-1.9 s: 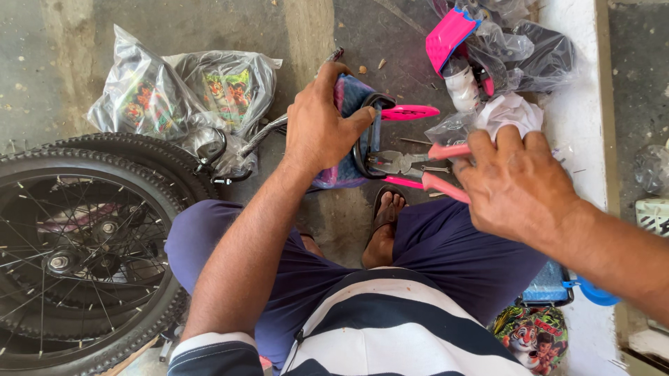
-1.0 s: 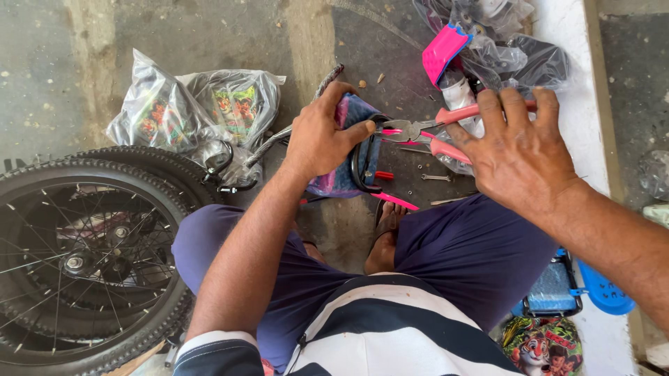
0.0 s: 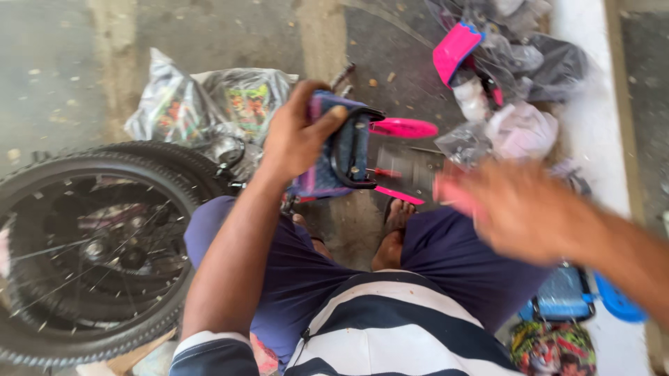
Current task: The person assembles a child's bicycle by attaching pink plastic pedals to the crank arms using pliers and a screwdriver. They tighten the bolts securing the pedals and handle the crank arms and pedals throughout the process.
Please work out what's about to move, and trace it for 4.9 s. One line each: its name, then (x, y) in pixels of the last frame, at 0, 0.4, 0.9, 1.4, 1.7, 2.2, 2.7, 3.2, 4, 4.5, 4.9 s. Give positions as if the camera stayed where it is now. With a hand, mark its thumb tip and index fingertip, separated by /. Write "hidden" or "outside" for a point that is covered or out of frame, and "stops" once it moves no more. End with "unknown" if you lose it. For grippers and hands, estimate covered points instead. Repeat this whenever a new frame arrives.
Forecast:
bicycle carrier with blue cushion and pink footrests: (340, 146) (269, 200) (286, 218) (297, 209) (302, 198) (305, 204) (295, 197) (293, 194) (300, 187) (286, 194) (257, 203)
pliers with pink handles: (434, 183) (377, 213) hidden hidden hidden hidden hidden hidden hidden hidden (361, 201)
left hand: (339, 114)/(324, 95) (156, 221)/(149, 192) (133, 298)/(127, 267) (249, 232)/(203, 207) (251, 214)/(216, 195) (256, 216)/(210, 189) (249, 202)/(206, 183) (251, 185)/(206, 169) (288, 194)/(211, 166) (285, 206)/(197, 172) (249, 228)/(160, 212)
right hand: (484, 216)/(443, 179) (401, 224)/(388, 212) (355, 173)/(354, 165) (375, 157)/(346, 122) (368, 138)/(348, 111) (368, 138)/(346, 127) (353, 125)/(332, 126) (356, 134)/(323, 140) (372, 151)/(348, 136) (359, 171)/(339, 154) (436, 102)/(429, 103)

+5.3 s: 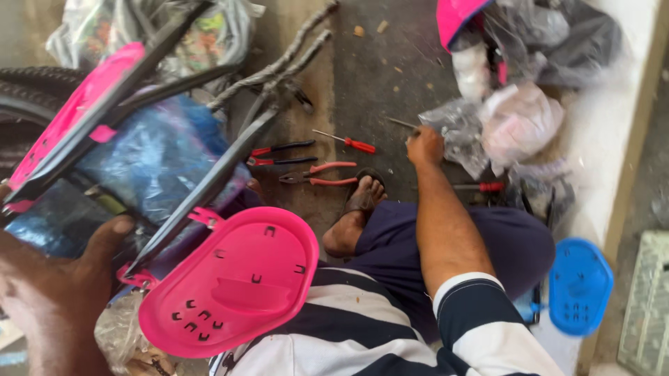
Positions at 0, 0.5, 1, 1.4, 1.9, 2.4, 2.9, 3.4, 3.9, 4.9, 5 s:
bicycle carrier with blue cushion and pink footrests: (136, 183) (154, 185) (150, 187) (143, 189) (146, 193) (155, 196) (156, 201) (146, 199) (161, 186) (141, 193) (137, 204)
left hand: (122, 234)/(8, 215) (167, 194)/(41, 150) (170, 198)/(55, 147) (166, 201)/(48, 149) (173, 200)/(59, 146) (174, 201)/(66, 150) (174, 199)/(63, 152) (169, 202)/(59, 153) (190, 275)/(140, 247) (176, 285)/(119, 272) (148, 292)/(63, 276)
right hand: (409, 134)/(413, 130) (403, 84)/(398, 86) (150, 195)/(129, 191) (150, 184)/(149, 181) (155, 166)/(163, 156) (163, 164)/(165, 148) (169, 162)/(164, 147) (152, 156)/(182, 157) (235, 220)/(212, 204) (222, 219)/(206, 208) (226, 222)/(208, 210)

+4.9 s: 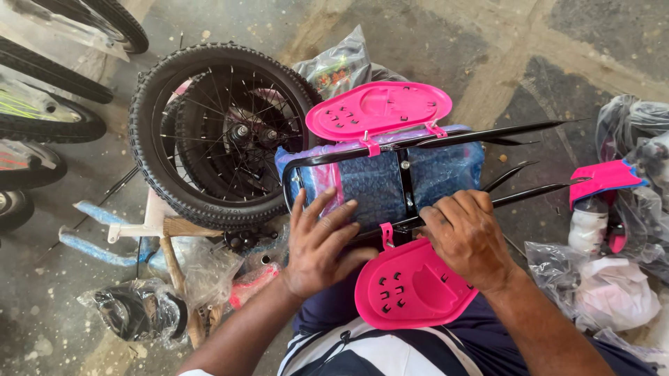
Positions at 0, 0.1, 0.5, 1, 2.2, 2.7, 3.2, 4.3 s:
bicycle carrier with blue cushion and pink footrests: (395, 183) (398, 187) (402, 185) (405, 193) (392, 184) (379, 185) (380, 183) (386, 184)
left hand: (371, 252)/(354, 221) (372, 243)/(347, 202) (363, 194)/(344, 143) (361, 195)/(344, 148) (365, 206)/(332, 152) (352, 211)/(320, 154) (356, 209)/(324, 153) (370, 205)/(338, 150)
right hand: (423, 226)/(424, 213) (424, 230)/(425, 215) (460, 230)/(470, 197) (464, 216)/(469, 206) (505, 247)/(513, 250) (475, 284)/(476, 280) (469, 280)/(480, 276) (402, 207)/(405, 203)

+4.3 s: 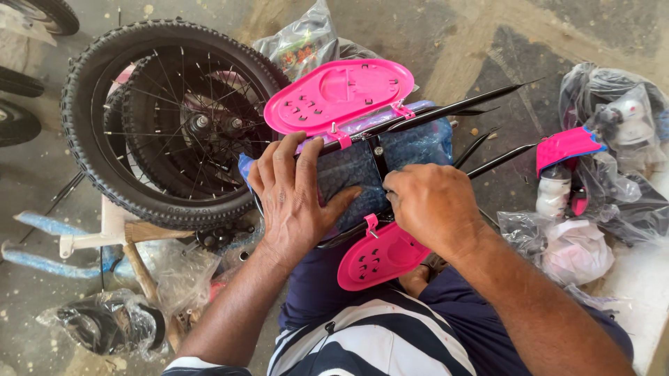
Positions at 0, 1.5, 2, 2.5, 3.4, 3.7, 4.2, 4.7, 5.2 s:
bicycle carrier with blue cushion and pink footrests: (371, 172) (375, 173) (376, 174) (377, 177) (380, 180) (381, 181) (382, 181) (379, 185) (377, 185)
left hand: (356, 196)/(318, 139) (363, 196)/(333, 139) (362, 199)/(331, 142) (357, 199)/(327, 143) (356, 201)/(330, 146) stops
right hand: (389, 194)/(392, 190) (395, 196)/(410, 191) (392, 190)/(408, 197) (391, 201)/(404, 204) (390, 204)/(405, 209) (391, 204)/(405, 209) (398, 206)/(406, 206) (389, 205)/(404, 211) (383, 177)/(398, 175)

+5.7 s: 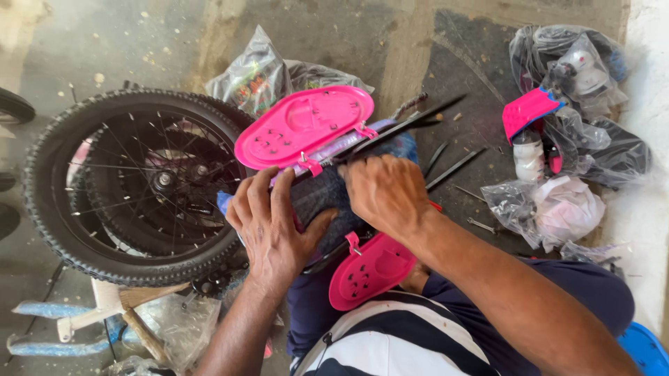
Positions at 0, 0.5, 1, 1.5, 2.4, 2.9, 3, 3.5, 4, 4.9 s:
bicycle carrier with blue cushion and pink footrests: (340, 193) (345, 189) (347, 190) (283, 205) (288, 193) (319, 186) (319, 185) (327, 183) (331, 177) (339, 195)
pliers with pink handles: hidden (438, 219) (438, 219) (438, 219) (438, 219) (438, 219) (438, 219) (383, 200) (384, 205) (527, 235)
left hand: (331, 217)/(288, 170) (327, 220)/(279, 179) (314, 231)/(287, 189) (254, 228)/(261, 199) (268, 214)/(258, 202) (299, 186)/(295, 181) (306, 180)/(295, 178) (311, 182)/(304, 168) (318, 175)/(305, 148) (344, 190)/(326, 177)
right hand: (342, 171)/(362, 182) (337, 189)/(346, 192) (631, 203)/(634, 210) (484, 293)/(486, 295) (524, 276)/(511, 264) (542, 164)/(549, 161) (476, 154)/(485, 151) (366, 221)/(372, 211) (370, 219)/(378, 215) (483, 244)/(478, 207)

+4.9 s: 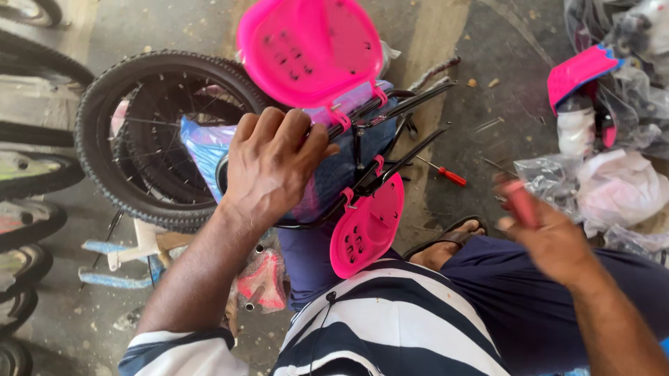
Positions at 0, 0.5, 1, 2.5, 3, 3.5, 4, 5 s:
bicycle carrier with blue cushion and pink footrests: (329, 157) (316, 163) (305, 158) stops
pliers with pink handles: (517, 198) (403, 191) (318, 165) (359, 171) (351, 163) (346, 159) (350, 168) (346, 165)
left hand: (335, 151)/(316, 138) (325, 159)/(307, 146) (319, 160)/(302, 147) stops
right hand: (501, 224)/(500, 185) (469, 221)/(454, 183) (452, 188)/(430, 166) (437, 227)/(448, 191) (455, 205)/(457, 176) (454, 194)/(463, 173) (439, 216)/(456, 185) (464, 190)/(473, 175)

